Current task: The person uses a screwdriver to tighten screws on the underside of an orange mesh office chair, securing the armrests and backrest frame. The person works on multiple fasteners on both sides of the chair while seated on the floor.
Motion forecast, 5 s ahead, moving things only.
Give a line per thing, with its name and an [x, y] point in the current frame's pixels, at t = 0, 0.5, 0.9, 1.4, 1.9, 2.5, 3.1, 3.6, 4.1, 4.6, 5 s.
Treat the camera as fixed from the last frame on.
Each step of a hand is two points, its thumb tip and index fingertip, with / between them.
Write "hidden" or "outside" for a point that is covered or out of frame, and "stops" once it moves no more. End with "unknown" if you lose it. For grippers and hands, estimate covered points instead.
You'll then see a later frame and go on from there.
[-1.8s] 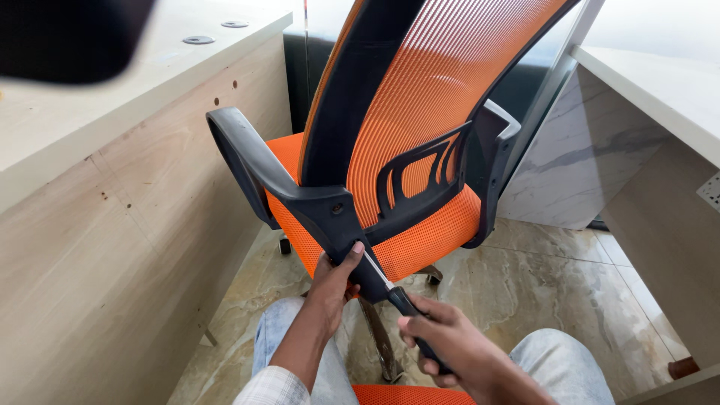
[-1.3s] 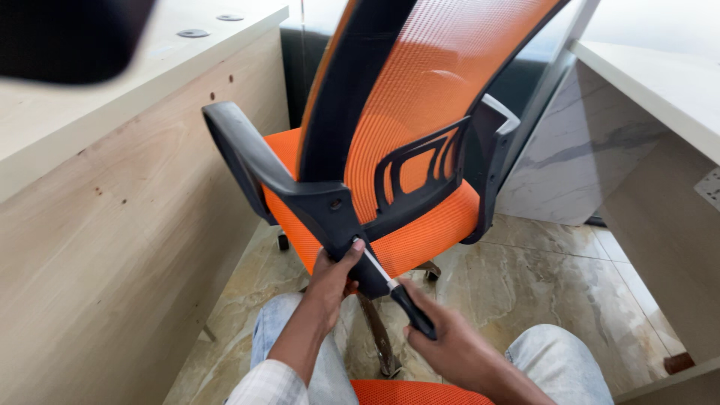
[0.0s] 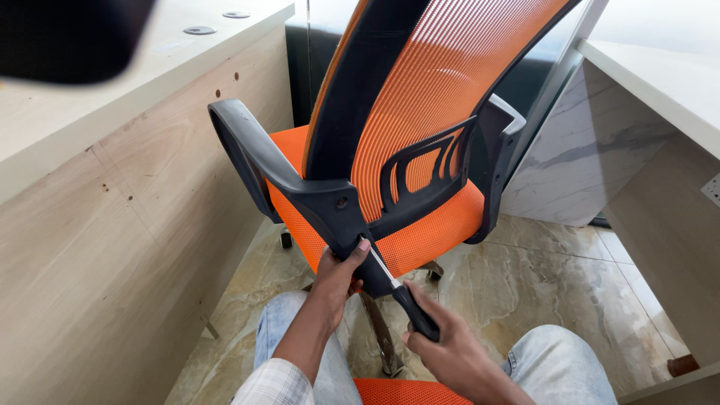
left hand: [364, 239]/[356, 249] [364, 238]/[358, 250] [350, 246]/[276, 225] [351, 233]/[301, 146] [346, 233]/[280, 172] [343, 235]/[321, 230] [348, 242]/[323, 232] stops
right hand: [408, 339]/[408, 283] [413, 335]/[402, 301] [417, 326]/[409, 298] [407, 327]/[412, 301] [408, 316]/[402, 321] [398, 311]/[404, 303] [403, 307]/[396, 313] [429, 291]/[385, 291] [428, 290]/[412, 302] [399, 310]/[394, 306] [411, 298]/[389, 299]

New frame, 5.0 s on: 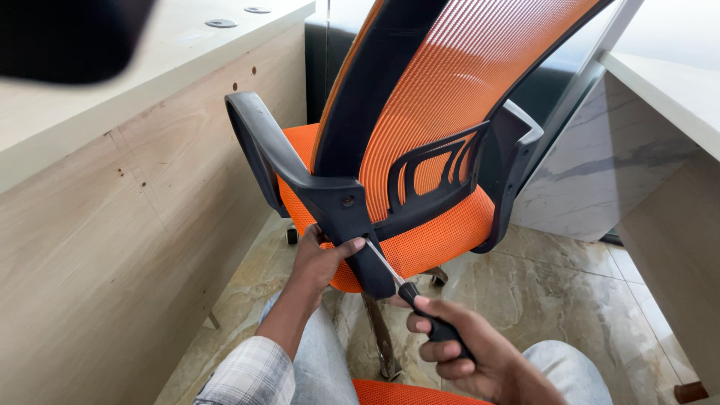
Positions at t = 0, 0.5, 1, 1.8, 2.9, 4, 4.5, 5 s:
right hand: [421, 300]/[398, 299] [436, 285]/[426, 300] [430, 300]/[424, 303] [422, 301]/[409, 319] [398, 304]/[393, 315] [407, 315]/[392, 314] [417, 311]/[402, 296] [405, 318]/[409, 296]

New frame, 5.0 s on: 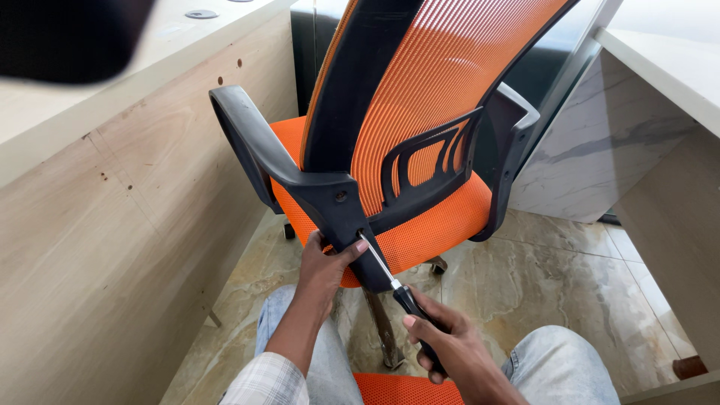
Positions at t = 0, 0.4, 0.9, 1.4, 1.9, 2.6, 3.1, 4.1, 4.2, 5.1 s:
black-handled screwdriver: [403, 297] [407, 297] [410, 294] [409, 294] [408, 294] [408, 292] [412, 286] stops
right hand: [407, 315]/[411, 292] [429, 306]/[411, 288] [426, 294]/[405, 309] [426, 293]/[399, 304] [427, 293]/[397, 306] [422, 288]/[394, 297] [443, 288]/[399, 289] [424, 295]/[409, 302] [426, 298]/[420, 303] [437, 283]/[425, 303]

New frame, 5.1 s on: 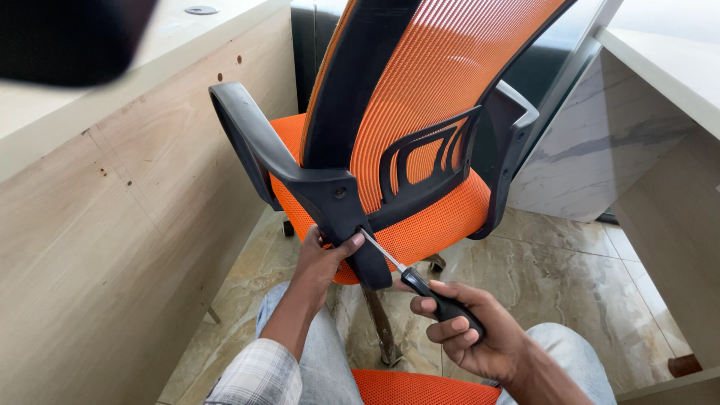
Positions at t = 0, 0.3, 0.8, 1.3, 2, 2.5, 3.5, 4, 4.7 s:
black-handled screwdriver: [414, 280] [406, 281] [405, 289] [411, 283] [419, 272] [407, 245] [401, 244] [400, 245] [406, 255]
orange mesh office chair with armrests: [385, 165] [384, 164] [387, 162] [387, 163] [385, 161] [380, 149] [379, 147] [380, 147] [385, 150]
left hand: [361, 238]/[340, 228] [359, 238]/[337, 226] [365, 237]/[343, 227] [364, 238]/[340, 226] [361, 235]/[337, 222] [352, 212]/[328, 205] [351, 212]/[326, 205] [352, 214]/[328, 207] [358, 217]/[334, 208]
right hand: [436, 277]/[424, 297] [416, 290]/[406, 291] [425, 295]/[399, 305] [432, 285]/[396, 283] [428, 279]/[422, 283] [437, 246]/[413, 257] [410, 262]/[417, 252] [412, 263]/[414, 259] [411, 278]/[418, 284]

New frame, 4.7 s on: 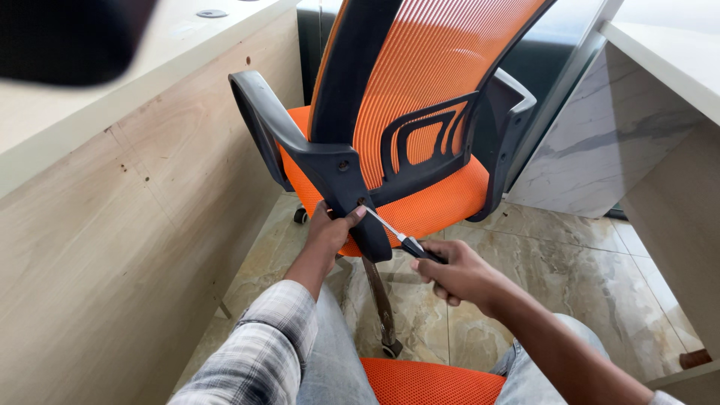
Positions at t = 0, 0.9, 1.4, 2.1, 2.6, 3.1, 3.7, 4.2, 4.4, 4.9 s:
black-handled screwdriver: [409, 244] [404, 259] [404, 261] [416, 245] [413, 248] [410, 254] [405, 248] [409, 254] [412, 242] [415, 245]
right hand: [415, 267]/[421, 273] [414, 262]/[402, 253] [419, 260]/[413, 273] [427, 251]/[424, 265] [419, 253]/[414, 261] [413, 264]/[412, 273] [407, 268]/[406, 235] [414, 249]/[396, 267] [412, 256]/[423, 276] [415, 253]/[418, 273]

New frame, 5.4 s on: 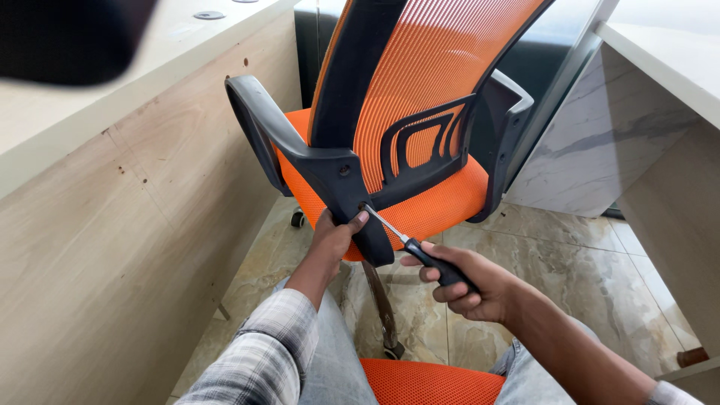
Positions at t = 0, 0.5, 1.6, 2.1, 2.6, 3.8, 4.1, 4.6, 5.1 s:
black-handled screwdriver: [415, 249] [414, 248] [412, 252] [411, 257] [405, 251] [411, 249] [414, 238] [392, 232] [391, 225]
left hand: [365, 213]/[347, 206] [366, 216]/[347, 208] [366, 216]/[346, 209] [348, 226]/[309, 211] [336, 197]/[304, 127] [344, 200]/[286, 178] [344, 183]/[294, 105] [348, 188]/[309, 118] [351, 186]/[306, 119]
right hand: [426, 242]/[401, 262] [434, 239]/[406, 256] [413, 276]/[423, 279] [421, 263]/[405, 262] [410, 270]/[414, 276] [426, 262]/[409, 249] [430, 250]/[414, 233] [406, 241]/[393, 234] [396, 239]/[393, 244]

